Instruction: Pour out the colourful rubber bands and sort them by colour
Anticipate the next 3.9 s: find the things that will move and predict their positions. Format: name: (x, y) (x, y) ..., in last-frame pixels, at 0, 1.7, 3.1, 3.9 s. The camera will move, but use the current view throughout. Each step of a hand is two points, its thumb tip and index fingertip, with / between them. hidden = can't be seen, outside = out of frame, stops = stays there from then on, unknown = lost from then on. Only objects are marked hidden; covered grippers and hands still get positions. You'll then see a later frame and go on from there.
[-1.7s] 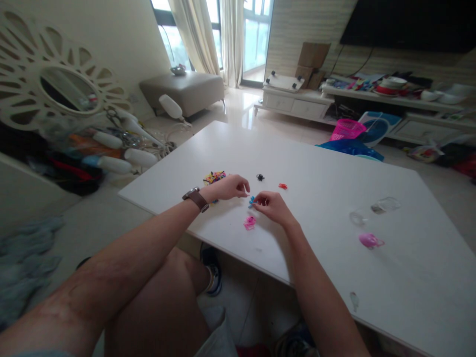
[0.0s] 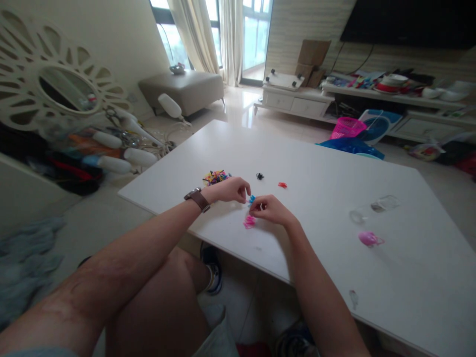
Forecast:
left hand: (246, 203)/(249, 198) (224, 181)/(227, 179) (225, 181)/(226, 179) (232, 183)/(234, 182)
right hand: (253, 213)/(251, 215) (259, 175)/(257, 173) (229, 186)/(228, 186) (231, 181)/(234, 178)

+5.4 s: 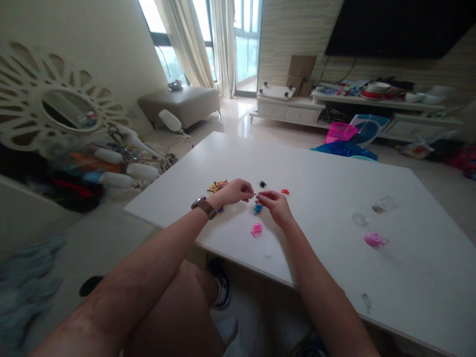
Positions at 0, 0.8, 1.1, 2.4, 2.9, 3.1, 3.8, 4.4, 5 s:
blue rubber band: (256, 196) (258, 206) (258, 205) hidden hidden hidden hidden hidden hidden
right hand: (258, 196)/(259, 194) (259, 208)/(256, 208) (257, 209)/(257, 208) (259, 201)/(261, 200) (257, 198)/(259, 199) (257, 199)/(259, 198) (260, 197)/(261, 198) (262, 195)/(264, 191) (262, 197)/(263, 195)

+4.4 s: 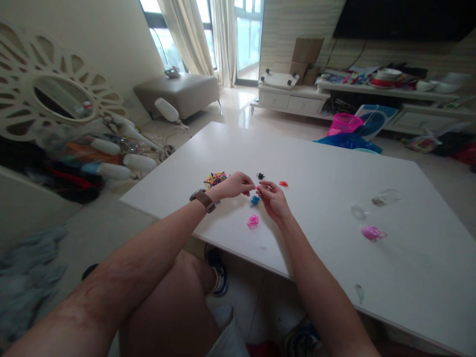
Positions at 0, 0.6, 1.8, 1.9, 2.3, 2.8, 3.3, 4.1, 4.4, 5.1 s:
pink rubber band: (256, 188) (259, 189) (257, 189) (257, 189) (257, 190) (257, 190) (257, 188) (257, 188) (258, 187) (252, 217)
right hand: (259, 187)/(261, 183) (260, 189)/(261, 188) (259, 187)/(258, 190) (258, 188)/(258, 190) (259, 190)/(262, 191) (258, 190)/(266, 189) (260, 188)/(267, 187) (262, 188)/(264, 187) (262, 188)/(263, 186) (255, 219)/(253, 218)

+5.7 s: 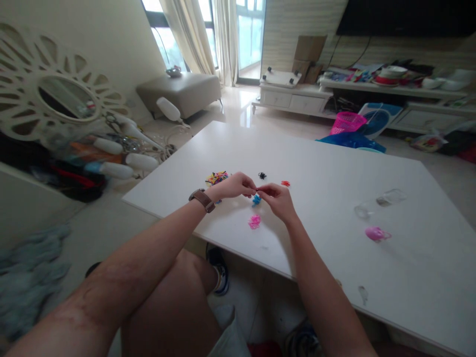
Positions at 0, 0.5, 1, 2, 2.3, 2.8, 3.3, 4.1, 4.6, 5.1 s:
black rubber band: (257, 189) (267, 179) (263, 174) hidden hidden hidden hidden hidden hidden hidden
left hand: (256, 194)/(256, 194) (245, 182)/(248, 182) (227, 174)/(230, 173) (219, 177)/(220, 177) (224, 178)/(223, 175) (224, 177)/(221, 177) (225, 179)/(226, 177) (226, 175)/(226, 175) stops
right hand: (258, 192)/(258, 189) (270, 181)/(267, 182) (268, 173)/(264, 174) (318, 206)/(316, 204) (318, 207)/(315, 205) (317, 207)/(314, 205) stops

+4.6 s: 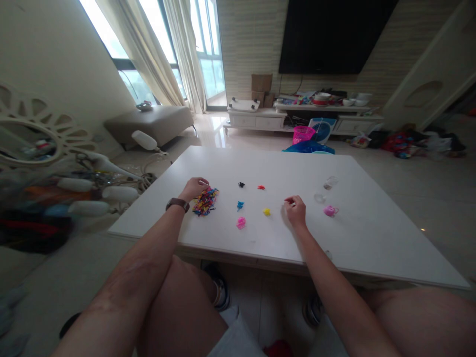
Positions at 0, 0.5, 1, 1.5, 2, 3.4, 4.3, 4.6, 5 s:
left hand: (210, 188)/(209, 187) (208, 189)/(210, 189) (209, 193)/(212, 193) (206, 194)/(210, 194) (205, 191)/(206, 192) (205, 193)/(207, 193) (205, 193)/(206, 193) (207, 192)/(208, 192) (232, 200)/(233, 200)

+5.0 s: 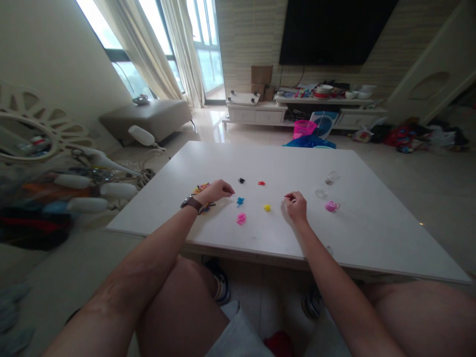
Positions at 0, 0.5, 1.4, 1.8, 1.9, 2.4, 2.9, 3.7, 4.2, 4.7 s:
black rubber band: hidden hidden (244, 201) (245, 198) (244, 197) (242, 179) hidden hidden hidden hidden
pink rubber band: hidden hidden hidden hidden hidden (232, 197) (234, 195) (245, 204) (244, 217) hidden
left hand: (231, 195)/(233, 195) (238, 200)/(241, 196) (244, 201)/(250, 193) (244, 204)/(254, 189) (242, 202)/(251, 189) (231, 197)/(230, 197) (235, 196)/(230, 196) (248, 204)/(243, 204) (219, 184)/(218, 186) (209, 195)/(208, 196)
right hand: (287, 198)/(286, 199) (287, 198)/(286, 199) (273, 200)/(270, 200) (245, 200)/(244, 200) (245, 198)/(244, 198) (245, 179)/(242, 178) (243, 188)/(242, 188) (247, 205)/(245, 206) (245, 218)/(243, 220) (246, 218)/(244, 220)

